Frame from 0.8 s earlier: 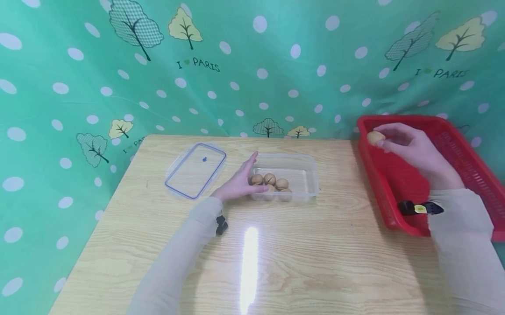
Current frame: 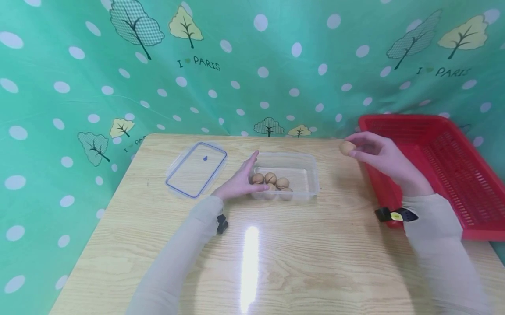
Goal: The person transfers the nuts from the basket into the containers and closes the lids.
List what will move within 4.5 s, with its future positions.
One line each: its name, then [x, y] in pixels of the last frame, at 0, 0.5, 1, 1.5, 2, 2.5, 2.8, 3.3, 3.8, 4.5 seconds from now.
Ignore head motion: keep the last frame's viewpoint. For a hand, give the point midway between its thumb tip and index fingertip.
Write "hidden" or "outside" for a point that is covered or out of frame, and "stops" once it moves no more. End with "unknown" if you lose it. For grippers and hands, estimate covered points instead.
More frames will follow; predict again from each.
walnut: [347, 148] [335, 156] [320, 163] [308, 171] [292, 174] [291, 182] [289, 182] [287, 182] [292, 184] [291, 184]
right hand: [348, 146] [335, 155] [319, 162] [307, 172] [290, 173] [287, 183] [286, 184] [284, 182] [285, 181] [290, 175]

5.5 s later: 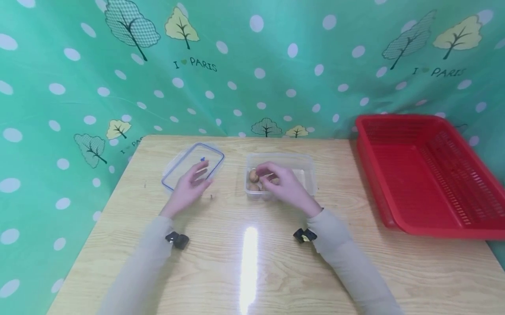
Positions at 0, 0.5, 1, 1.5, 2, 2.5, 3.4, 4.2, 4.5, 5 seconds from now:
clear plastic lid with blue rim: [193, 168] [194, 170] [194, 170] [196, 171] [194, 181] [191, 185] [207, 173] [217, 155] [225, 157] [248, 171]
left hand: [205, 170] [166, 165] [162, 162] [166, 165] [166, 171] [164, 174] [179, 165] [186, 154] [192, 153] [214, 160]
right hand: [255, 176] [222, 185] [202, 182] [212, 174] [216, 177] [211, 183] [236, 174] [248, 156] [255, 153] [274, 164]

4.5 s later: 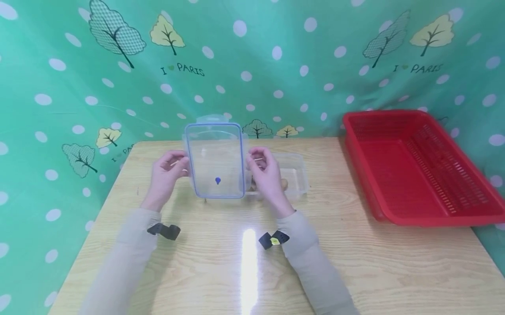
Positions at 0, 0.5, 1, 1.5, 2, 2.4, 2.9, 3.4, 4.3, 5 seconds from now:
clear plastic lid with blue rim: [215, 160] [239, 172] [252, 178] [254, 181] [256, 181] [255, 182] [269, 177] [271, 172] stops
left hand: [183, 158] [206, 164] [220, 169] [221, 168] [232, 156] [230, 160] [231, 169] [232, 172] stops
right hand: [245, 154] [265, 164] [272, 170] [281, 176] [284, 201] [282, 199] [300, 180] [304, 165] stops

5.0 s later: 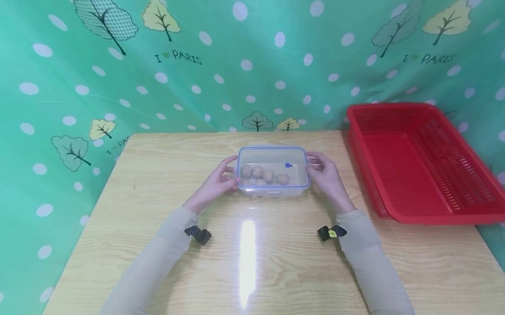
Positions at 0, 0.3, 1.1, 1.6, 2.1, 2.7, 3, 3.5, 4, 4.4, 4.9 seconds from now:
left hand: [235, 169] [234, 168] [233, 169] [234, 167] [234, 168] [235, 168] [238, 171] [238, 171] [235, 168] [242, 148] [256, 150]

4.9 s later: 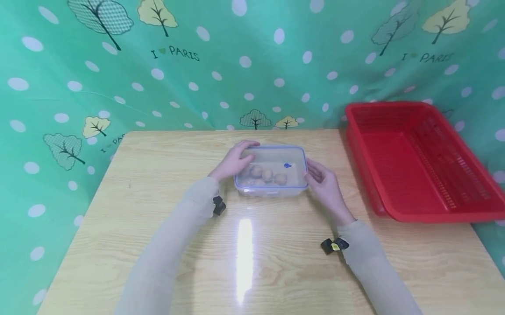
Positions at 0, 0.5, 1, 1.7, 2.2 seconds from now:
right hand: [303, 165] [280, 152] stops

